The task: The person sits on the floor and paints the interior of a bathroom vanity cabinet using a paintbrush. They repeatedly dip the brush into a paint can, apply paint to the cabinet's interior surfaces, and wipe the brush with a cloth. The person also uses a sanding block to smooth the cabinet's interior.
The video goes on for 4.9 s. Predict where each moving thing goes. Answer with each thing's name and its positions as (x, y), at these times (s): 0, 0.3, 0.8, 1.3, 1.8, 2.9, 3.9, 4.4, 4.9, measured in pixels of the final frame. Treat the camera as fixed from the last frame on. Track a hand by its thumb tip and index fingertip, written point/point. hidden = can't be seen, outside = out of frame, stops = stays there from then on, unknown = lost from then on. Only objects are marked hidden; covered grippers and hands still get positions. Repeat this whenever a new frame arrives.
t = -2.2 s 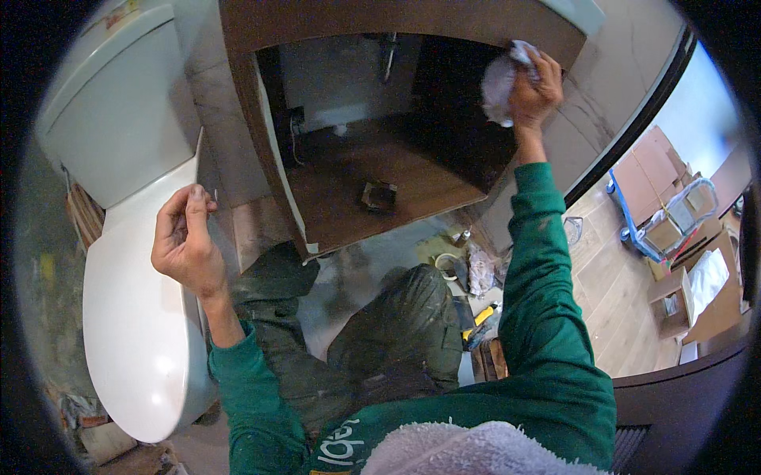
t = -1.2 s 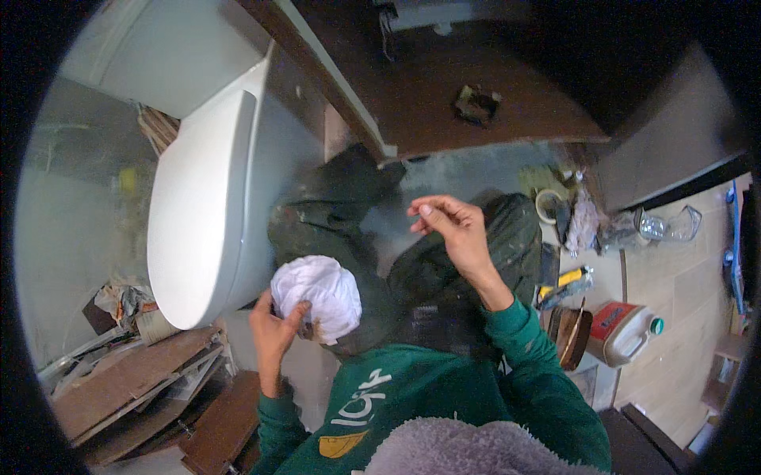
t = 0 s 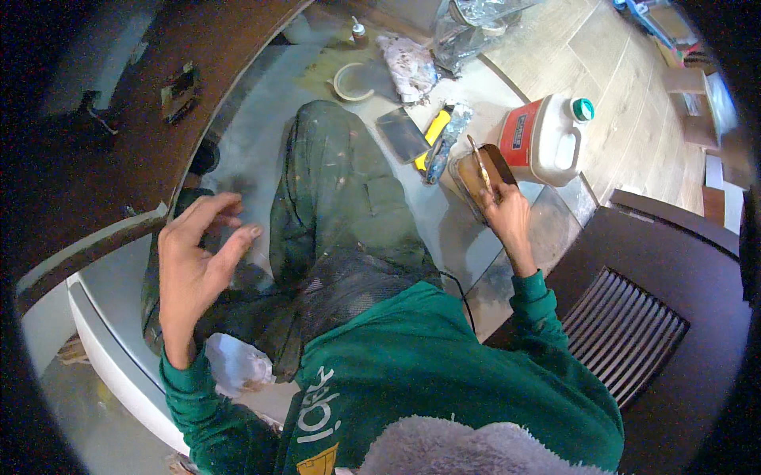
thin wooden paintbrush: (482, 167) (481, 170) (405, 102) (380, 103) (224, 91) (130, 226) (196, 213) (195, 227) (201, 216)
small square paint container: (181, 94) (181, 94) (181, 94) (184, 90) (127, 170) (121, 254) (112, 249) (115, 242) (110, 239)
left hand: (250, 233)/(232, 201) (261, 221)/(245, 193) (212, 202)/(194, 183) (215, 94)/(154, 108) (170, 180)/(92, 157) (165, 253)/(93, 234) (156, 241)/(91, 238) (160, 239)/(95, 235) (158, 235)/(92, 232)
right hand: (487, 189)/(496, 188) (488, 193)/(496, 195) (421, 135)/(422, 125) (382, 150)/(389, 120) (289, 60)/(275, 48) (135, 233)/(134, 213) (241, 238)/(226, 203) (237, 249)/(220, 230) (249, 242)/(230, 233)

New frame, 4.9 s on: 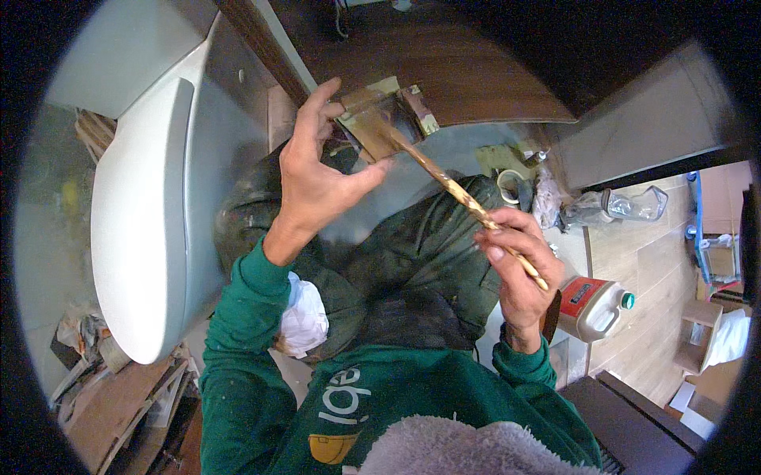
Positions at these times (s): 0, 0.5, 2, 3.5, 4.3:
thin wooden paintbrush: (466, 199) (492, 194) (414, 78) outside (441, 195)
small square paint container: (386, 119) (403, 101) (414, 84) stops
left hand: (384, 161)/(337, 81) (405, 141)/(359, 61) (278, 195)/(253, 173) (279, 214)/(246, 187) (274, 219)/(241, 184)
right hand: (489, 249)/(487, 233) (515, 248)/(514, 231) (470, 126)/(446, 89) outside (480, 212)/(462, 195)

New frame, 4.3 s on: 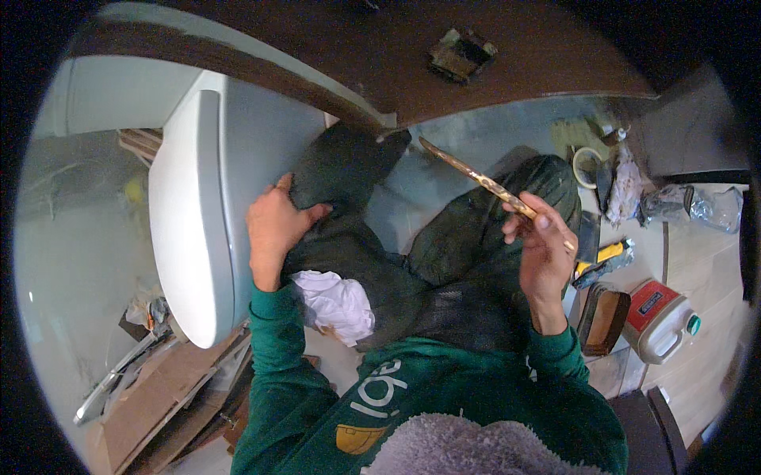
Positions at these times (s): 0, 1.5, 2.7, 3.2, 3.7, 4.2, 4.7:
thin wooden paintbrush: (498, 190) (473, 170) (459, 137) (210, 121) (125, 110) (138, 116) (121, 109)
left hand: (324, 211)/(289, 178) (321, 208)/(290, 184) (334, 187)/(314, 171) stops
right hand: (542, 214)/(524, 190) (507, 181)/(490, 168) (468, 224)/(463, 191) (221, 166)/(235, 129) (130, 129)/(135, 102) (142, 134)/(147, 107) (124, 128)/(134, 101)

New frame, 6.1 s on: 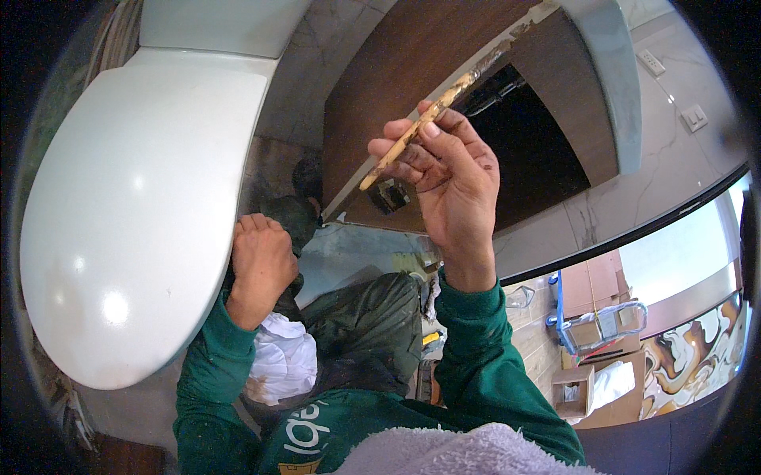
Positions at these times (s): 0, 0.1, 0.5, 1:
thin wooden paintbrush: (442, 102) (450, 89) (476, 51) (476, 52)
right hand: (439, 117)/(421, 97) (450, 107)/(430, 88) (484, 60)/(463, 43) (488, 59)/(466, 41)

